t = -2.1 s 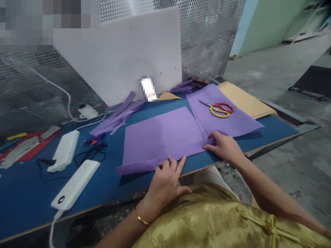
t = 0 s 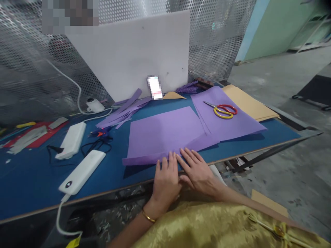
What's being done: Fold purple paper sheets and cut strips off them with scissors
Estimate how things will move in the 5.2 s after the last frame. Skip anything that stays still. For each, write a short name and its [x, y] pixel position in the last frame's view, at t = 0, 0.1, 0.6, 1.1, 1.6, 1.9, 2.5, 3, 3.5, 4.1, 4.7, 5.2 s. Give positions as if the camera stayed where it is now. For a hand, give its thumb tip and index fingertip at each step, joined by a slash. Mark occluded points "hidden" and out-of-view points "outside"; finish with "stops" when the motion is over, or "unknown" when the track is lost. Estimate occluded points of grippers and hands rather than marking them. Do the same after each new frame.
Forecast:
left hand: [179, 172]/[175, 155] [180, 176]/[170, 157] [150, 178]/[134, 168] [178, 178]/[172, 158] [152, 177]/[135, 166] [163, 175]/[150, 160] [177, 171]/[171, 155] [151, 175]/[141, 165] [175, 174]/[165, 157] [150, 175]/[136, 162] [177, 174]/[170, 156] [144, 177]/[134, 163]
right hand: [179, 176]/[176, 156] [178, 176]/[175, 157] [179, 174]/[176, 158] [177, 171]/[171, 159] [209, 155]/[206, 143] [200, 156]/[202, 144] [198, 160]/[196, 148] [203, 157]/[205, 144] [184, 166]/[184, 152] [207, 156]/[209, 141] [189, 165]/[189, 150] [212, 155]/[213, 140]

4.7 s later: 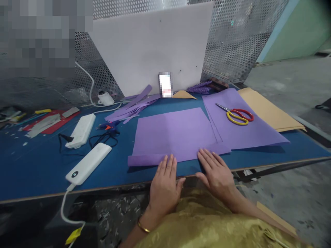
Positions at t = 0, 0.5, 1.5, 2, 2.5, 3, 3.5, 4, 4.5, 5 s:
left hand: [182, 178]/[176, 158] [148, 176]/[139, 161] [160, 178]/[146, 159] [152, 179]/[137, 162] [186, 182]/[178, 159] [152, 180]/[138, 160] [188, 181]/[180, 156] [158, 180]/[148, 160] [182, 178]/[176, 157] [154, 178]/[141, 160]
right hand: [196, 171]/[197, 154] [221, 163]/[224, 147] [217, 165]/[214, 150] [219, 163]/[222, 147] [185, 180]/[189, 158] [223, 164]/[223, 147] [190, 174]/[190, 154] [213, 165]/[211, 149] [189, 174]/[189, 155] [209, 166]/[209, 149]

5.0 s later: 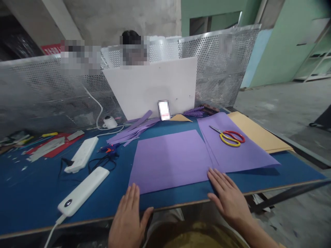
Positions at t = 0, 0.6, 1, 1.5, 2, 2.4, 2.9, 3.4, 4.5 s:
purple paper sheet: [170, 160] [170, 159] [171, 166] [170, 166] [163, 152] [161, 110] [173, 161] stops
scissors with red and yellow handles: [227, 136] [227, 136] [225, 135] [223, 135] [229, 140] [236, 147] [217, 172] [220, 188] [233, 231]
left hand: [151, 208]/[139, 186] [148, 200]/[130, 182] [173, 194]/[177, 184] [188, 189]/[190, 190] [186, 152]/[183, 159] [141, 97]/[143, 97] [149, 158]/[151, 156] [187, 195]/[187, 191] [197, 202]/[196, 204]
right hand: [208, 192]/[206, 173] [226, 168]/[226, 159] [231, 143]/[232, 141] [224, 137]/[227, 133] unknown

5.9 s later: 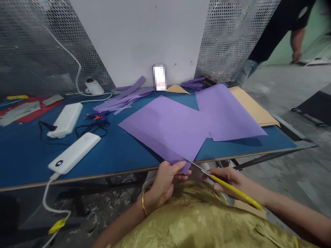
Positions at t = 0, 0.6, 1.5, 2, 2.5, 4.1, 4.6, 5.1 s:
scissors with red and yellow handles: [217, 180] [211, 176] [212, 173] [208, 172] [209, 173] hidden hidden [210, 166]
left hand: [188, 162]/[186, 163] [189, 164]/[189, 166] [178, 156]/[178, 159] [180, 158]/[181, 161] [176, 155]/[176, 158] [177, 157]/[179, 160] [176, 157]/[178, 158] [176, 158]/[177, 158]
right hand: [211, 189]/[207, 190] [204, 183]/[201, 186] [205, 183]/[207, 185] [201, 179]/[200, 183] [202, 180]/[202, 185] unknown

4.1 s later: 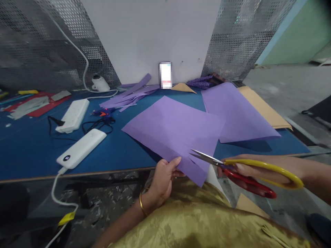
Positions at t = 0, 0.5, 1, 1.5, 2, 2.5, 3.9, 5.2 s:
scissors with red and yellow handles: hidden hidden [220, 169] [208, 167] [206, 165] [202, 164] [198, 162] [191, 160]
left hand: [183, 157]/[185, 160] [183, 157]/[184, 158] [183, 158]/[183, 158] [186, 159]/[185, 157] [185, 159]/[184, 160] [186, 160]/[187, 162] [178, 155]/[178, 159] [173, 155]/[174, 161]

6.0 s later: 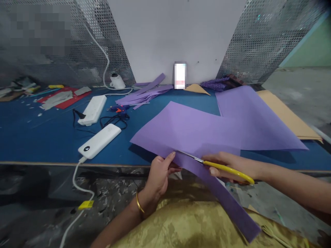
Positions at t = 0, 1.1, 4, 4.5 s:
scissors with red and yellow handles: [210, 164] [200, 159] [193, 159] [190, 159]
left hand: [179, 152]/[177, 156] [179, 153]/[179, 157] [167, 151]/[166, 152] [168, 151]/[168, 153]
right hand: [205, 174]/[206, 175] [194, 167]/[201, 169] [184, 167]/[195, 167] [181, 167]/[192, 167]

